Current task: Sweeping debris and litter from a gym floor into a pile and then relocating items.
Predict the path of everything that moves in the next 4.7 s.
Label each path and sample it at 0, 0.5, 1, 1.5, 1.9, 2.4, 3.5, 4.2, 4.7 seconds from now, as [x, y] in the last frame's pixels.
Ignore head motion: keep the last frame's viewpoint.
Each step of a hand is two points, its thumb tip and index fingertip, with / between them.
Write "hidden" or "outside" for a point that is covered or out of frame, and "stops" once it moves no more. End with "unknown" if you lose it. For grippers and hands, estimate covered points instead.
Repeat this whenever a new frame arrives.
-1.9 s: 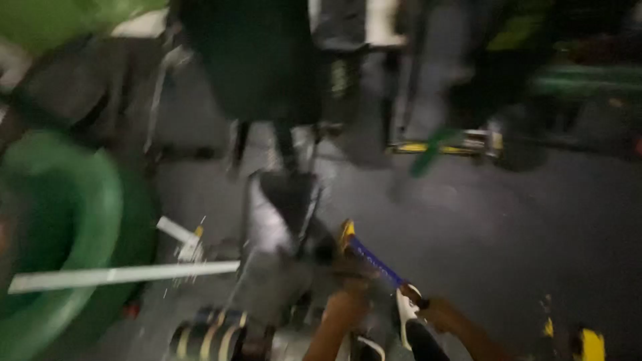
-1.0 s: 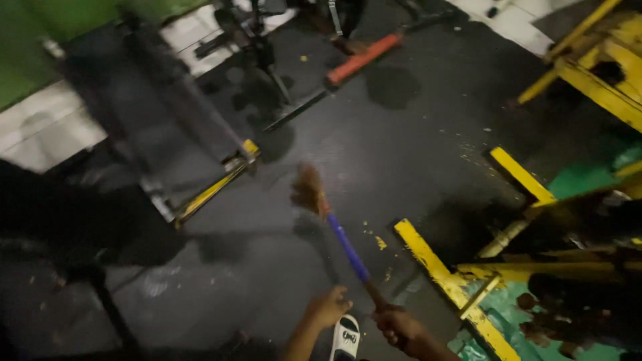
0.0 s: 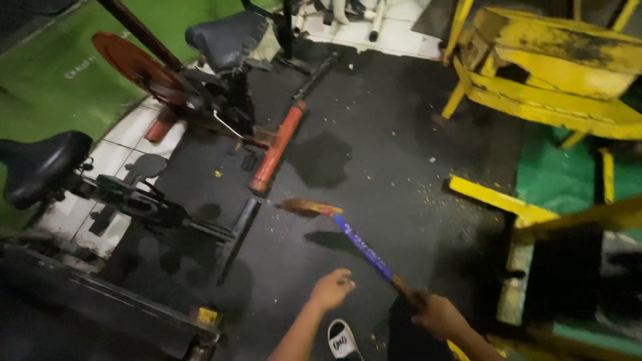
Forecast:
blue-handled straw broom: [353, 237] [343, 147] [327, 123] [341, 91] [323, 141] [292, 114] [281, 159] [260, 232] [271, 269]
left hand: [354, 284]/[348, 273] [304, 234]/[297, 232] [318, 180]/[315, 181] [292, 156]/[286, 158] [329, 156]/[325, 162] [343, 145]/[340, 154] [350, 195]/[347, 203] [334, 224]/[332, 232] [304, 262]/[303, 271]
right hand: [415, 318]/[417, 301] [368, 192]/[371, 178] [355, 152]/[358, 144] [362, 109]/[364, 110] [356, 148]/[352, 145] [332, 102]/[331, 104] [310, 143]/[308, 138] [291, 185]/[288, 188] [291, 247]/[292, 245]

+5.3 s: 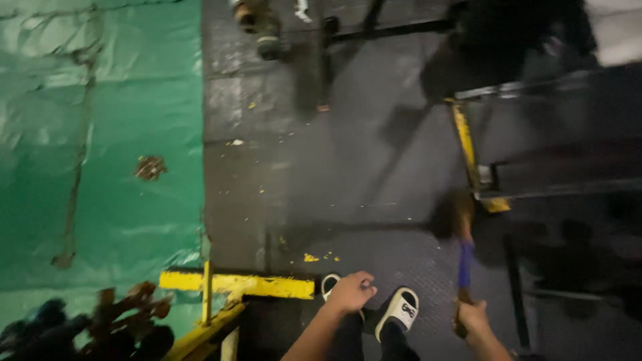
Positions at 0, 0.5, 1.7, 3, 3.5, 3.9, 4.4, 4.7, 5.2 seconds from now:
blue-handled straw broom: [465, 261] [292, 199] [330, 142] [240, 93] [191, 113] [158, 109] [174, 102] [216, 116] [203, 87]
left hand: [373, 291]/[369, 279] [289, 263]/[287, 255] [291, 163]/[288, 164] [202, 129]/[205, 130] [193, 129]/[197, 129] [188, 122]/[189, 122] [200, 133]/[199, 138] [225, 95]/[223, 100] [243, 107]/[240, 113]
right hand: [455, 297]/[465, 304] [316, 219]/[319, 225] [334, 164]/[335, 168] [260, 121]/[270, 119] [210, 135]/[211, 137] [188, 116]/[194, 119] [223, 84]/[223, 85] [236, 96]/[238, 101] [238, 88]/[232, 83]

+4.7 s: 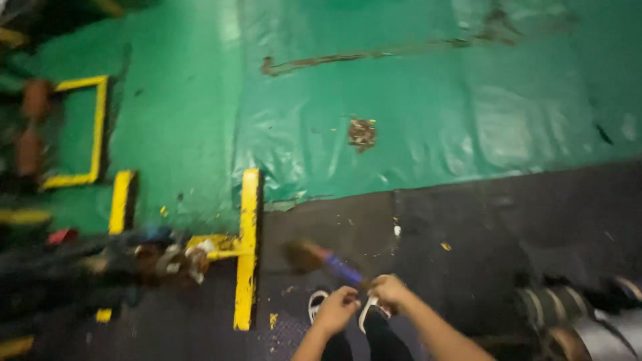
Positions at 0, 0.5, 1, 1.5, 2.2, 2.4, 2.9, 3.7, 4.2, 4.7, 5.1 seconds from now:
blue-handled straw broom: [340, 267] [372, 239] [332, 268] [343, 183] [226, 59] [193, 61] [128, 78] [48, 147] [156, 142] [190, 128] [235, 94]
left hand: [358, 302]/[354, 291] [348, 331]/[342, 321] [367, 287]/[362, 279] [351, 224]/[345, 218] [260, 108]/[254, 100] [241, 101]/[227, 95] [166, 91]/[163, 98] [136, 120]/[143, 131] [165, 97]/[174, 108] [167, 83]/[178, 97] [193, 34]/[203, 58]
right hand: [370, 293]/[368, 288] [381, 291]/[389, 275] [374, 287]/[374, 290] [365, 224]/[372, 218] [259, 88]/[265, 87] [230, 69]/[235, 71] [166, 63]/[165, 63] [73, 112]/[71, 119] [142, 99]/[148, 112] [186, 91]/[184, 112] [208, 51]/[214, 67]

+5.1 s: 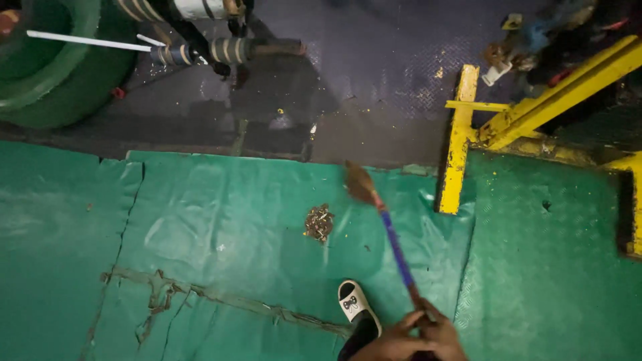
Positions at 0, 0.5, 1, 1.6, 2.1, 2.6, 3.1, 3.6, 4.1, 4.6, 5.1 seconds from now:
blue-handled straw broom: [392, 239] [393, 249] [416, 280] [413, 209] [420, 265] [442, 270] [494, 297] [445, 310] [344, 279] [406, 287] [330, 241]
left hand: [433, 343]/[430, 313] [426, 330]/[420, 320] [435, 357]/[428, 342] [418, 303]/[413, 279] outside outside/[435, 338] outside outside/[414, 360] [329, 349]/[336, 329] [297, 331]/[310, 305] [313, 300]/[320, 276]
right hand: [419, 321]/[417, 297] [413, 320]/[410, 305] [422, 333]/[426, 316] [413, 277]/[404, 271] [423, 356]/[416, 349] [435, 339]/[421, 339] outside outside [335, 333]/[328, 341] [373, 320]/[384, 319] [320, 308]/[328, 299]

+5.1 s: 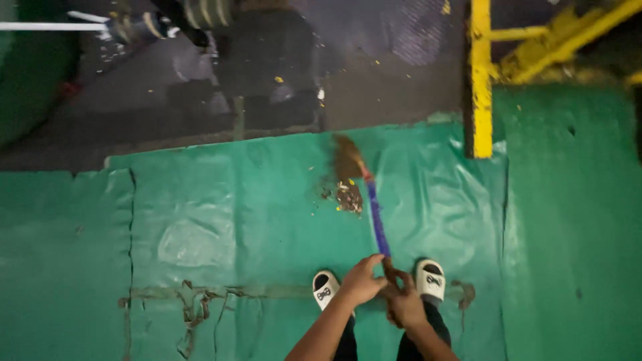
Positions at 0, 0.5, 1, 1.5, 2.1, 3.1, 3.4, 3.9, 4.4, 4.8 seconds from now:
blue-handled straw broom: [376, 216] [382, 183] [395, 135] [391, 160] [375, 198] [330, 287] [367, 250] [388, 254] [356, 244] [245, 314]
left hand: [384, 280]/[380, 254] [409, 260]/[401, 246] [407, 232]/[388, 217] [419, 224]/[403, 209] [413, 254]/[396, 243] [345, 345]/[335, 331] [371, 312]/[363, 302] [407, 282]/[394, 270] [386, 284]/[373, 272] [281, 328]/[280, 322]
right hand: [388, 285]/[391, 274] [411, 233]/[414, 224] [413, 182]/[415, 171] [445, 217]/[443, 202] [418, 246]/[415, 234] [374, 301]/[371, 298] [421, 290]/[414, 275] [439, 273]/[430, 265] [428, 272]/[415, 254] [300, 359]/[295, 330]

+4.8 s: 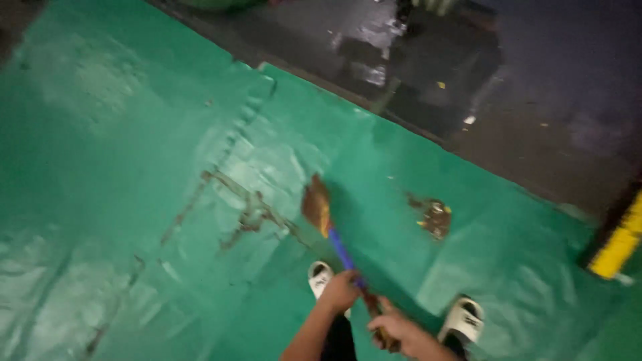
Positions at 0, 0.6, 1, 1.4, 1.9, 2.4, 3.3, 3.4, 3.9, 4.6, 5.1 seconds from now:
blue-handled straw broom: [340, 251] [371, 240] [420, 259] [394, 189] [301, 131] [283, 21] outside outside outside outside outside
left hand: [364, 283]/[362, 278] [333, 294]/[337, 278] [375, 285]/[376, 267] [377, 236]/[380, 222] [282, 148]/[281, 142] [291, 58]/[297, 48] outside outside outside outside outside
right hand: [369, 318]/[371, 293] [379, 289]/[379, 283] [435, 331]/[434, 322] [407, 249]/[413, 233] [324, 160]/[327, 159] [303, 51]/[309, 50] outside outside outside outside outside

